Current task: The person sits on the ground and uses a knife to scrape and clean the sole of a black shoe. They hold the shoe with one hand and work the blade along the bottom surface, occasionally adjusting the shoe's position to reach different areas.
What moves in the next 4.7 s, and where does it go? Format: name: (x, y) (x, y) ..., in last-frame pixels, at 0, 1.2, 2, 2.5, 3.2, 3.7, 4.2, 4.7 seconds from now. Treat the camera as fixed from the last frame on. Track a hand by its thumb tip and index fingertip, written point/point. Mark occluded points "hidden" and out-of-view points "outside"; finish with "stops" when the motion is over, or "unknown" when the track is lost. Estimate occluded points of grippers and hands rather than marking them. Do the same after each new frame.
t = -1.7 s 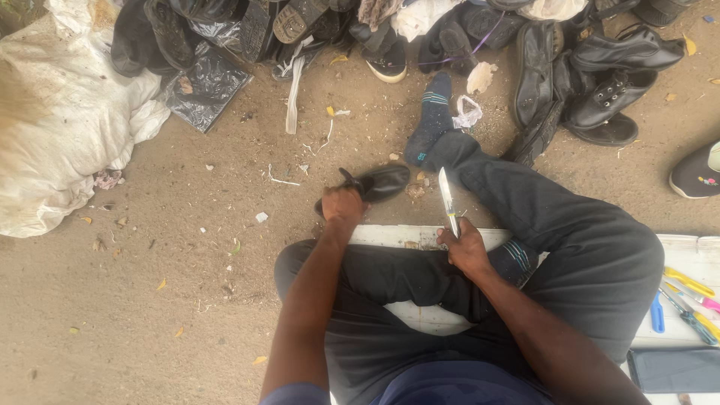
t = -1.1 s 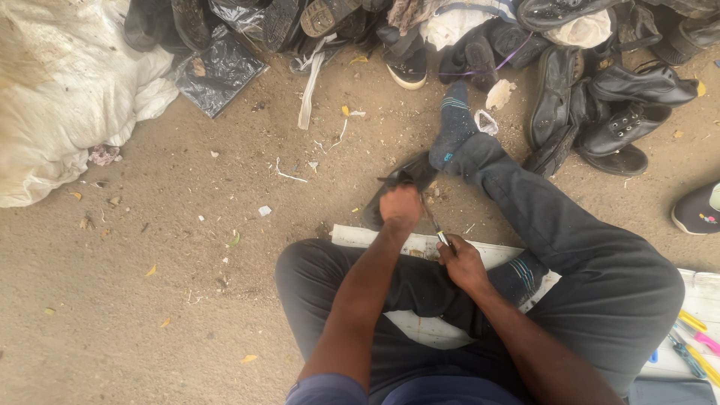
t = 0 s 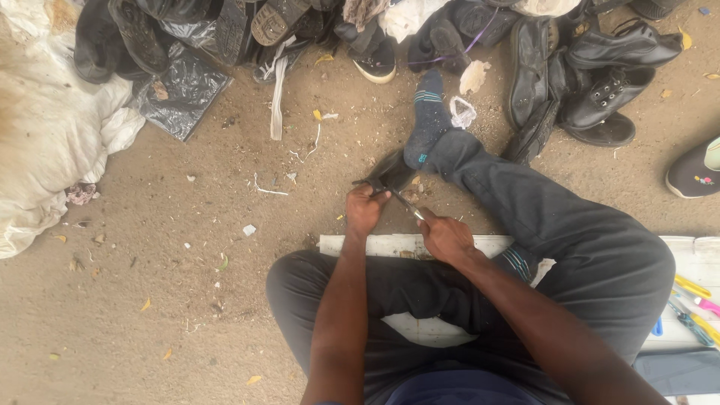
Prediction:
knife: (412, 209) (386, 259) (453, 259) (467, 260) (458, 239) (458, 236) (433, 229) (452, 241)
black strap shoe: (388, 177) (387, 180) (428, 190) (447, 199) (455, 194) (458, 198) (452, 201) (455, 206)
left hand: (389, 193)/(386, 186) (374, 182)/(372, 181) (441, 206)/(437, 208) (451, 204)/(451, 210) (462, 223)/(474, 206) (465, 213)/(460, 206) (460, 193)/(451, 186) (437, 209)/(435, 207)
right hand: (422, 225)/(423, 215) (390, 274)/(395, 280) (452, 270)/(454, 268) (466, 276)/(466, 269) (452, 232)/(446, 236) (451, 245)/(445, 251) (429, 232)/(429, 233) (447, 253)/(443, 253)

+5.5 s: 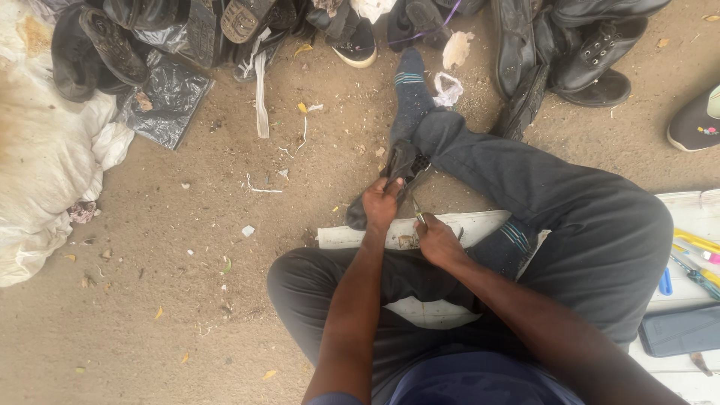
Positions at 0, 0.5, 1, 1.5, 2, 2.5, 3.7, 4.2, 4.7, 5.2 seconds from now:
knife: (417, 211) (403, 222) (417, 232) (418, 230) (423, 230) (418, 258) (418, 208) (417, 221) (406, 234) (446, 205)
black strap shoe: (390, 182) (389, 190) (397, 186) (404, 182) (409, 182) (416, 187) (417, 200) (421, 198) (420, 195) (414, 213)
black leather shoe upper: hidden hidden hidden hidden hidden hidden (388, 178) (385, 178) (388, 177) (352, 170)
left hand: (399, 181)/(398, 187) (376, 176)/(380, 182) (364, 182)/(360, 172) (400, 212)/(393, 207) (406, 207)/(401, 204) (405, 199)/(403, 195) (401, 204)/(376, 195) (397, 201)/(388, 205) (389, 200)/(380, 201) (383, 199)/(369, 195)
right hand: (417, 220)/(421, 220) (407, 233)/(413, 236) (418, 240)/(426, 249) (426, 242)/(426, 255) (425, 241)/(429, 250) (419, 266)/(421, 273) (423, 219)/(422, 199) (423, 233)/(420, 214) (412, 240)/(405, 230) (450, 227)/(453, 209)

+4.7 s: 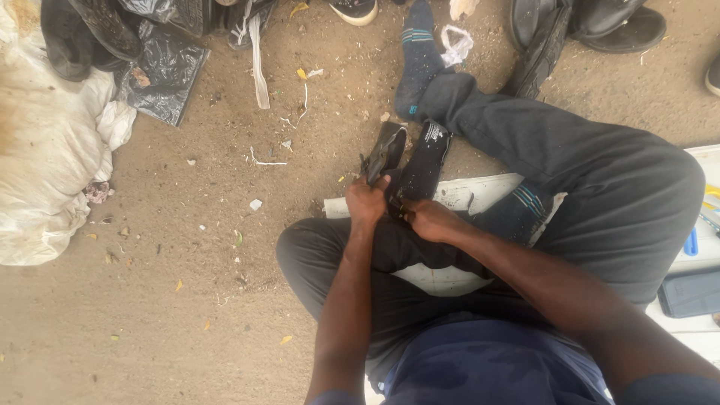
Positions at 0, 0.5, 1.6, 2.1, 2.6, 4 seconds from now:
knife: (404, 213) (445, 181) (450, 159) outside (534, 33) (414, 180)
black strap shoe: (417, 171) (411, 190) (411, 190) (424, 175) (42, 127) hidden
small glossy black shoe: (537, 60) (537, 60) (537, 60) (537, 60) (512, 87) (366, 146)
black leather shoe upper: (385, 154) (347, 148) (431, 190) hidden hidden hidden
left hand: (386, 178)/(377, 179) (380, 176)/(365, 173) (447, 251)/(436, 233) (421, 209)/(392, 178) (115, 176)/(116, 182) (358, 173)/(356, 166)
right hand: (410, 218)/(404, 208) (449, 204)/(452, 185) (427, 200)/(438, 179) (700, 43)/(682, 30) (506, 70)/(535, 76) (420, 199)/(434, 211)

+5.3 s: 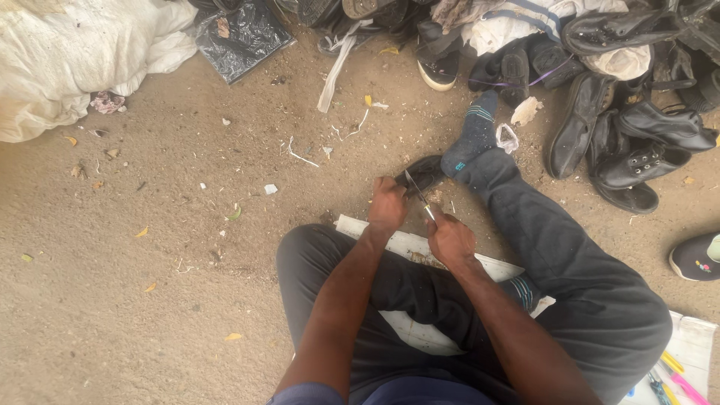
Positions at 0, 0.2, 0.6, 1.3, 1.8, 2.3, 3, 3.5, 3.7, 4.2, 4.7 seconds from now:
knife: (423, 200) (414, 186) (416, 191) (424, 216) (425, 216) (442, 240) (479, 261) (482, 258) (481, 256) (480, 257) (464, 241)
small glossy black shoe: (417, 177) (421, 174) (423, 175) (424, 179) (428, 176) (441, 190) (466, 199) (479, 207) (479, 209) (477, 210) (473, 204)
left hand: (404, 197)/(404, 192) (411, 200)/(407, 197) (408, 196)/(409, 191) (407, 190)/(404, 184) (413, 195)/(410, 190) (430, 211)/(429, 205) (464, 220)/(464, 213) (472, 218)/(472, 213) (479, 211)/(482, 208) (483, 233)/(479, 223) (480, 206)/(480, 202)
right hand: (428, 218)/(430, 201) (422, 206)/(424, 189) (425, 211)/(428, 198) (431, 242)/(437, 221) (427, 238)/(427, 231) (440, 254)/(441, 254) (476, 281)/(484, 268) (476, 272)/(483, 262) (475, 265)/(478, 261) (479, 267)/(481, 261) (457, 251)/(461, 246)

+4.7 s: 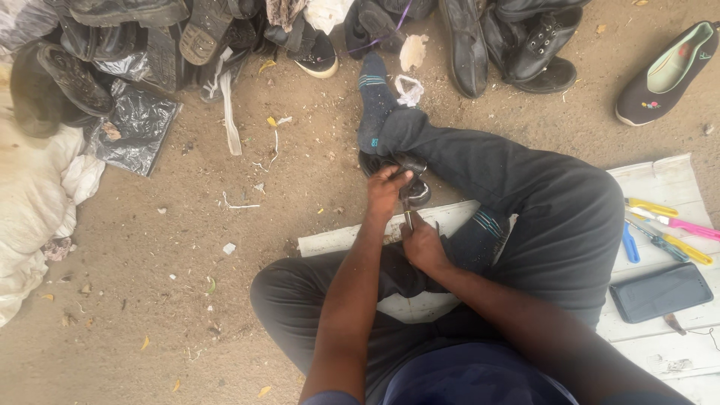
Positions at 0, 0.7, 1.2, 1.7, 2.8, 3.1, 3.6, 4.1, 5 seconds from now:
knife: (407, 214) (425, 227) (408, 205) (404, 200) (404, 227) (402, 254) (418, 216) (413, 234) (388, 196)
small glossy black shoe: (398, 178) (387, 192) (372, 199) (367, 201) (366, 205) (359, 204) (367, 179) (376, 188) (370, 190)
left hand: (409, 175)/(409, 170) (401, 203)/(400, 200) (381, 180)/(376, 182) (381, 183)/(374, 187) (369, 181)/(372, 186) (359, 175)/(364, 174) (393, 182)/(358, 170) (375, 183)/(362, 178) (356, 190)/(347, 190)
right hand: (404, 226)/(408, 219) (424, 242)/(427, 232) (412, 220)/(414, 205) (406, 211)/(406, 199) (407, 237)/(409, 240) (409, 266)/(417, 272) (416, 226)/(419, 224) (414, 246)/(429, 256) (400, 218)/(402, 196)

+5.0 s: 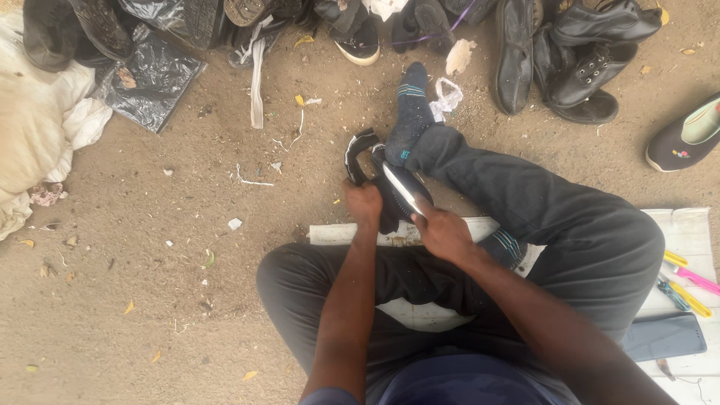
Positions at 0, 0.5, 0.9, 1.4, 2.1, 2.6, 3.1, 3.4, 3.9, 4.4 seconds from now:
knife: (406, 194) (400, 189) (396, 185) (399, 197) (433, 233) (404, 186) (379, 207) (393, 180) outside (518, 48)
small glossy black shoe: (394, 186) (395, 174) (400, 178) (409, 174) (408, 190) (408, 190) (408, 190) (408, 190) (418, 177) hidden
long black leather shoe: (514, 55) (514, 55) (514, 55) (514, 55) (514, 55) (514, 55) (514, 55) (514, 55) (514, 55) (537, 29)
black shoe upper with white edge: (363, 165) (373, 166) (377, 180) (370, 198) (370, 232) (362, 208) (357, 195) (373, 178) hidden hidden
left hand: (370, 181)/(360, 179) (387, 184)/(375, 185) (387, 187)/(375, 187) (387, 203)/(371, 198) (384, 239)/(373, 229) (367, 206)/(350, 198) (371, 202)/(370, 200) (359, 202)/(372, 200) (401, 188)/(389, 193) (18, 173)/(42, 174)
right hand: (416, 217)/(420, 195) (414, 203)/(410, 184) (406, 198)/(403, 185) (413, 212)/(411, 199) (455, 244)/(447, 230) (422, 201)/(426, 200) (385, 238)/(385, 216) (405, 206)/(410, 193) (654, 80)/(650, 74) (507, 81)/(522, 77)

